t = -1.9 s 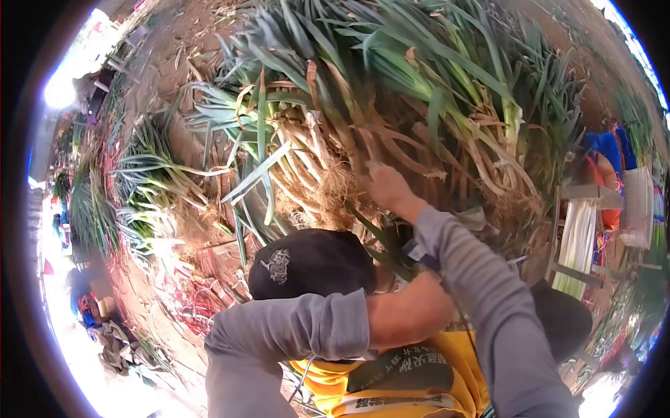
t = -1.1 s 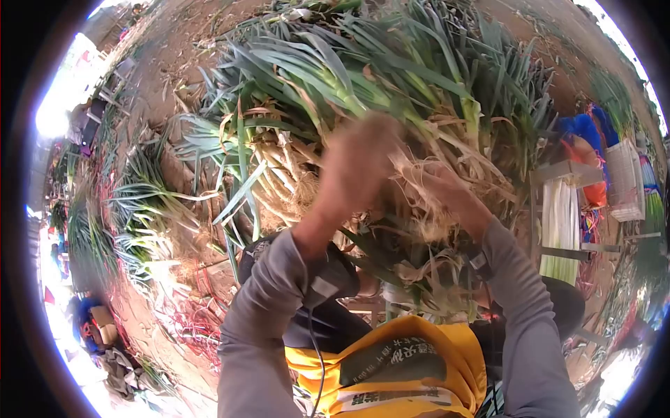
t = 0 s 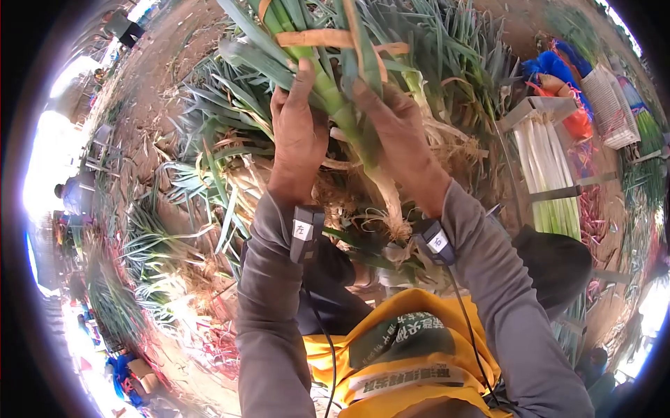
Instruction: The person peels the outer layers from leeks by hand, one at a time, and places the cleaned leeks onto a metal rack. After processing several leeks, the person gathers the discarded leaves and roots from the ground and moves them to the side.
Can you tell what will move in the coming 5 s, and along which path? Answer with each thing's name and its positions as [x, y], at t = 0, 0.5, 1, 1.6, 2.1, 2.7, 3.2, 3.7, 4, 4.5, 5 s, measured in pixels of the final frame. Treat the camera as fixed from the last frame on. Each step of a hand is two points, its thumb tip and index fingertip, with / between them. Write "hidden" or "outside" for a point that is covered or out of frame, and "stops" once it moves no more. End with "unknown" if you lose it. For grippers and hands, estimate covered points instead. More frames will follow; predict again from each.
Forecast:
large leek: [340, 113] [303, 132] [327, 134] [320, 140] [313, 153] [291, 136] [326, 124] [331, 130] [326, 132] [295, 123] [289, 132]
left hand: [306, 63]/[318, 62] [263, 82]/[262, 78] [278, 77]/[292, 64] [287, 83]/[297, 78] [297, 82]/[274, 61] [273, 73]/[249, 59] [274, 58]/[269, 50] [289, 67]/[293, 49] [282, 67]/[285, 51] [237, 58]/[229, 57] [236, 91]/[215, 85]
right hand: [366, 82]/[348, 87] [422, 249]/[418, 244] [318, 126]/[324, 97] [314, 125]/[319, 110] [320, 139]/[320, 123] [432, 253]/[435, 242] [345, 149]/[343, 128] [352, 147]/[355, 140] [345, 178]/[343, 168] [377, 261]/[379, 257] [369, 203]/[367, 164]

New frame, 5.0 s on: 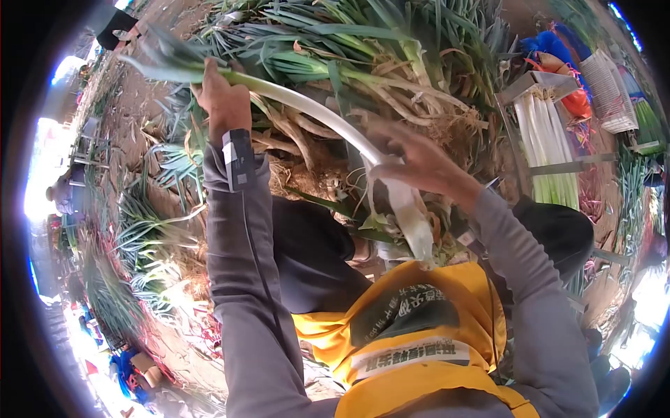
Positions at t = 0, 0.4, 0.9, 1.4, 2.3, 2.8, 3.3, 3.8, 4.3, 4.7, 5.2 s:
large leek: [285, 96] [286, 90] [274, 113] [251, 82] [340, 87] [359, 90] [278, 74] [325, 65] [339, 69] [300, 62] [280, 70]
left hand: [226, 58]/[203, 53] [227, 72]/[224, 78] [199, 96]/[212, 96] [184, 50]/[196, 54] [303, 12]/[334, 11] [330, 19]/outside [232, 22]/[227, 11] [295, 19]/outside [329, 21]/outside [275, 13]/outside [231, 19]/[214, 14]
right hand: [373, 169]/[369, 128] [369, 156]/[365, 106] [414, 233]/[423, 232] [415, 213]/[415, 209] [340, 53]/[340, 47] [367, 37]/[370, 34] [408, 133]/[405, 134] [355, 90]/[357, 75] [353, 89]/[355, 82] [381, 171]/[379, 169] [399, 160]/[403, 131]

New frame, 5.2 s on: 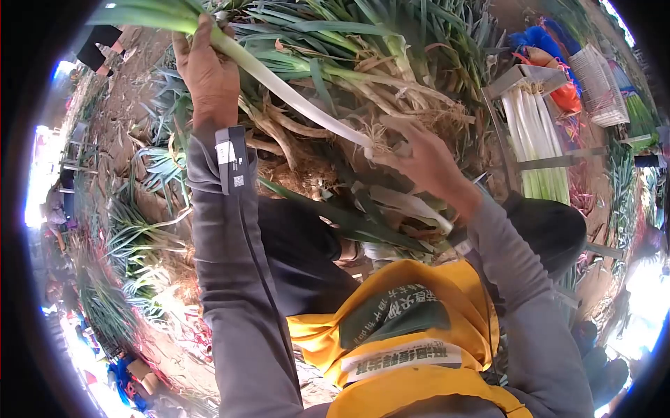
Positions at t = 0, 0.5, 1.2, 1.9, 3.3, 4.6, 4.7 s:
large leek: [256, 69] [258, 102] [333, 23] hidden [567, 166] [563, 158] [563, 158]
left hand: [206, 19]/[190, 15] [182, 80]/[195, 73] [291, 43]/[275, 23] [456, 74]/[452, 73] [554, 129]/[553, 127] [547, 127]/[549, 119] [541, 131]/[538, 124]
right hand: [381, 158]/[384, 127] [392, 195]/[393, 204] [384, 96]/[370, 80] unknown

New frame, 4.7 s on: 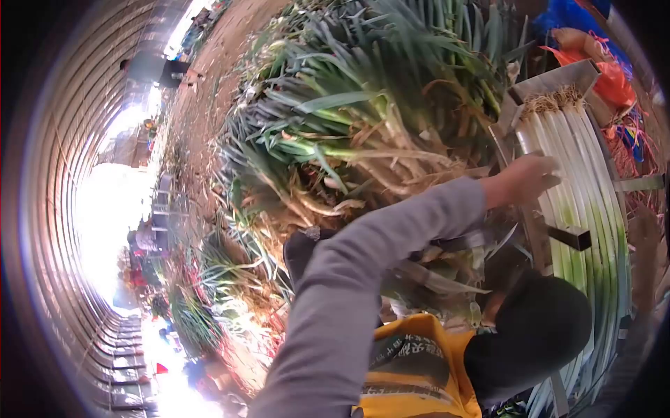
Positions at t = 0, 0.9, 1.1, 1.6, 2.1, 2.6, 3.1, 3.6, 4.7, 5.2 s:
leek with dry brown skin: hidden [285, 205] [287, 198] [297, 183] [293, 188] hidden hidden hidden hidden hidden
long leek: hidden hidden hidden hidden [265, 225] [272, 210] [186, 267] [268, 175] [257, 190] [242, 188]
left hand: [555, 184]/[555, 171] [192, 235]/[194, 228] [189, 240]/[193, 232] [188, 249]/[190, 241] [190, 246]/[191, 240] [201, 231]/[203, 225] [255, 197]/[275, 184] [221, 162]/[234, 144] [248, 196]/[233, 172] [227, 200]/[222, 169]
right hand: [636, 225]/[641, 205] [295, 230]/[307, 221] [298, 222]/[309, 216] [311, 194]/[312, 183] [284, 237]/[286, 231] [299, 210]/[310, 200] [205, 383]/[199, 317] [410, 261]/[422, 238] [385, 251]/[386, 240] [259, 203]/[238, 179]

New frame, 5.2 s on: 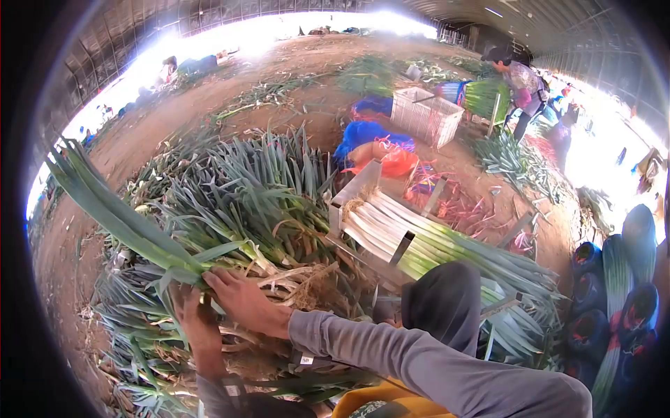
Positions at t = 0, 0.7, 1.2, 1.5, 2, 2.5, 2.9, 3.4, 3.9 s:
long leek: [204, 280] [213, 310] [187, 325] [188, 323] [197, 322] [180, 324] [177, 333] [183, 332] [183, 337]
left hand: [193, 289]/[181, 270] [185, 293]/[183, 283] [143, 302]/[144, 302] [141, 303]/[150, 296] [159, 302]/[166, 288] [131, 306]/[137, 298] [118, 318]/[123, 308] [143, 320]/[140, 313] [143, 325]/[148, 325]
right hand: [216, 294]/[204, 269] [252, 313]/[246, 310] [364, 361]/[355, 358] [233, 323]/[231, 309] [178, 309]/[179, 300] [241, 315]/[237, 317] [325, 352]/[324, 341] [237, 347]/[231, 337] [280, 373]/[292, 378]

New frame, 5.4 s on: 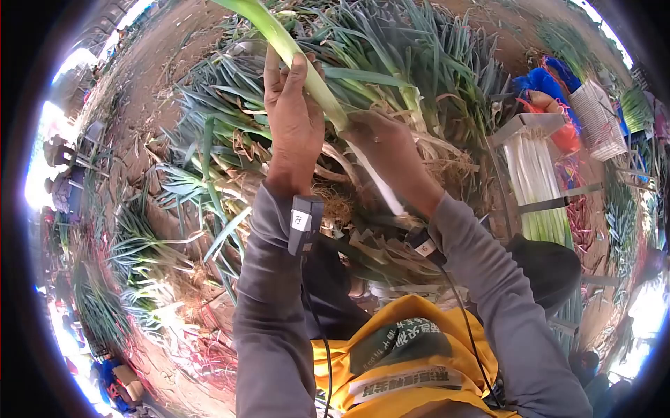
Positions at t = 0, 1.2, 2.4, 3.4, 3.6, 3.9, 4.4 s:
long leek: [322, 96] [305, 103] [296, 110] [276, 101] [321, 85] [402, 84] hidden
left hand: [296, 59]/[281, 41] [288, 56]/[266, 52] [255, 65]/[254, 64] [224, 78]/[234, 74] [278, 67]/[284, 64] [377, 76]/[382, 77] [419, 131]/[431, 105]
right hand: [345, 136]/[351, 123] [420, 257]/[420, 249] [410, 267]/[411, 263] [418, 225]/[415, 220] [384, 177]/[380, 157] [405, 91]/[397, 70] [652, 152]/[657, 150]

